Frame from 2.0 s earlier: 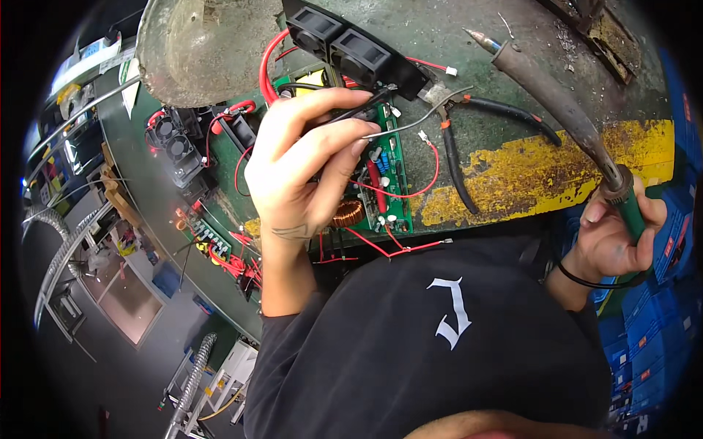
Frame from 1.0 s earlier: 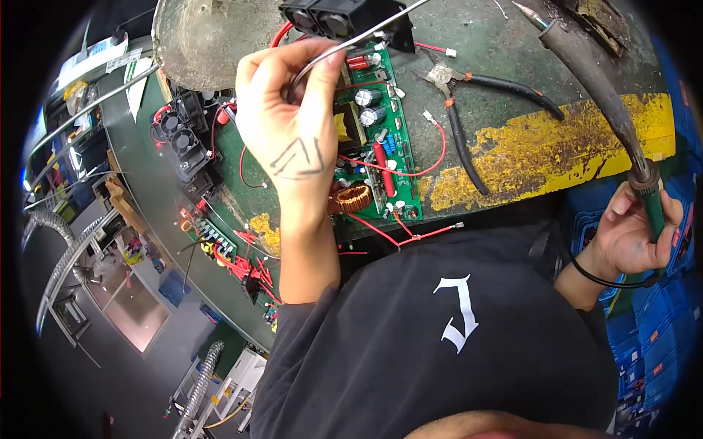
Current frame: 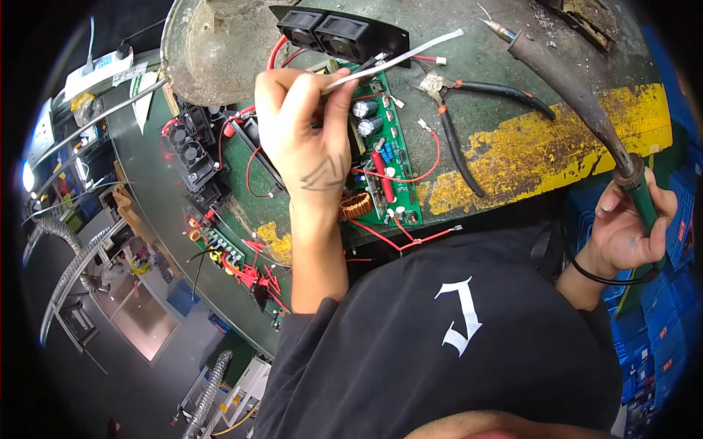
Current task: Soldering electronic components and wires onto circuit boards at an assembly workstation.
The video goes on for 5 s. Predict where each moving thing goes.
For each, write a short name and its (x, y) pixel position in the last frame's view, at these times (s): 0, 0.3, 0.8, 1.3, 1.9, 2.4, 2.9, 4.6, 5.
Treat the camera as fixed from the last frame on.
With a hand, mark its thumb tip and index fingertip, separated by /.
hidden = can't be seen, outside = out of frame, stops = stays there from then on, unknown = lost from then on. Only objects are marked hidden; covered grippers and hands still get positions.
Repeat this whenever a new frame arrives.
green-handled soldering iron: (591, 112) (604, 101) (589, 108) (526, 126) (508, 120) (507, 115) (508, 110) (497, 136) (514, 141)
silver solder wire: (379, 68) (396, 107) (390, 86) (319, 59) (319, 26) (333, 18) (335, 14) (328, 18) (323, 27)
black dual-fan panel: (338, 35) (338, 35) (338, 35) (338, 35) (350, 33) stops
left hand: (350, 82)/(341, 78) (348, 119)/(343, 81) (350, 120)/(358, 83) (289, 105)/(289, 74) (304, 42)/(308, 16) (310, 38)/(317, 18) (311, 33)/(322, 11) (305, 36)/(313, 24) (302, 34)/(309, 25)
right hand: (667, 232)/(658, 181) (673, 224)/(664, 172) (668, 216)/(658, 167) (633, 228)/(616, 175) (600, 227)/(587, 173) (600, 223)/(588, 171) (606, 207)/(588, 158) (567, 238)/(565, 194) (574, 253)/(576, 212)

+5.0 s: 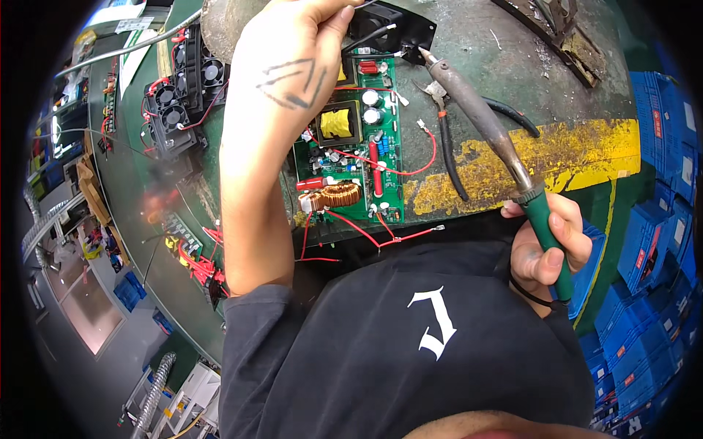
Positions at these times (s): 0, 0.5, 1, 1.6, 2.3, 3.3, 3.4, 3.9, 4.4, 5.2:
green-handled soldering iron: (505, 149) (542, 152) (525, 163) (515, 158) (485, 127) (482, 137) (476, 138) (471, 137) (478, 141) (484, 141)
silver solder wire: (363, 13) (353, 23) (366, 6) outside outside outside outside stops
black dual-fan panel: (376, 26) (373, 28) (368, 28) (373, 17) (369, 9) stops
left hand: (339, 13)/(347, 8) (333, 35)/outside (362, 27)/outside (367, 18)/outside (364, 13)/outside (366, 16)/outside (368, 13)/outside (367, 13)/outside (369, 18)/outside unknown
right hand: (554, 251)/(557, 213) (592, 267)/(596, 222) (580, 263)/(579, 221) (552, 236)/(557, 201) (515, 192)/(521, 159) (500, 209)/(511, 178) (498, 211)/(507, 182) (488, 207)/(500, 179) (495, 210)/(505, 183) (498, 207)/(509, 181)

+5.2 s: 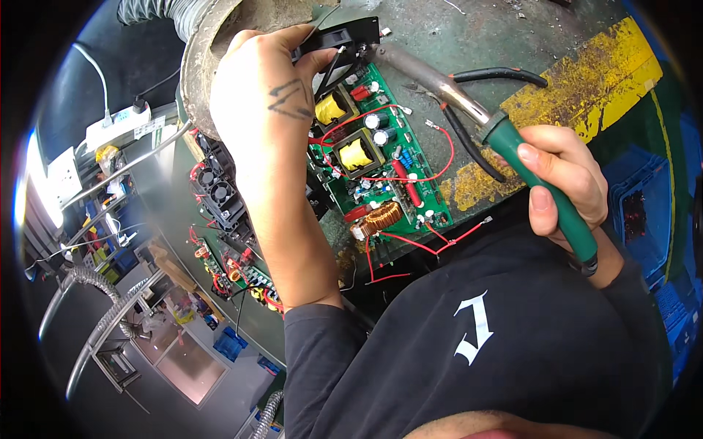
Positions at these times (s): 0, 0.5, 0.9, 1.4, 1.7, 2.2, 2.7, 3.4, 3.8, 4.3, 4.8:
green-handled soldering iron: (483, 119) (483, 120) (478, 124) (478, 123) (482, 118) (478, 120) (474, 121) (483, 121) (573, 106) (559, 63) (515, 68)
silver solder wire: (320, 22) (318, 23) (318, 22) (318, 20) (317, 21) (316, 22) (315, 21) (316, 24) (332, 33) (326, 85) (292, 82)
black dual-fan panel: (333, 40) (333, 40) (332, 39) (333, 39) (332, 39) (332, 40) (331, 39) (330, 40) (343, 54) (324, 57) (324, 57)
right hand: (526, 180)/(523, 150) (526, 182)/(523, 151) (521, 187)/(517, 157) (520, 184)/(517, 155) (522, 178)/(520, 146) (519, 179)/(517, 151) (517, 182)/(513, 152) (531, 183)/(528, 152) (658, 210)/(642, 146) (669, 152)/(636, 89) (650, 135)/(607, 79)

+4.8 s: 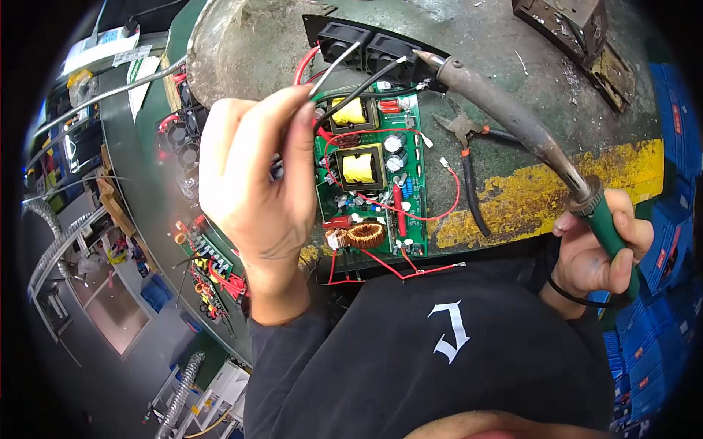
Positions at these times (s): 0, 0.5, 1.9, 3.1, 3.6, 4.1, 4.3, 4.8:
green-handled soldering iron: (551, 154) (542, 150) hidden (546, 149) (601, 106) (580, 79) (572, 61) (568, 62)
silver solder wire: (330, 69) (383, 75) (390, 66) (388, 65) (329, 150) (277, 244) stops
green circuit board with attached black panel: (209, 296) (209, 296) (209, 296) (209, 296) (209, 296) (209, 296) (209, 296) (250, 348)
left hand: (304, 106)/(301, 89) (346, 114)/(345, 98) (356, 110)/(355, 98) (351, 110)/(346, 99) (165, 227)/(131, 217) (108, 268)/(100, 266) (177, 334)/(179, 336) (259, 329)/(261, 335)

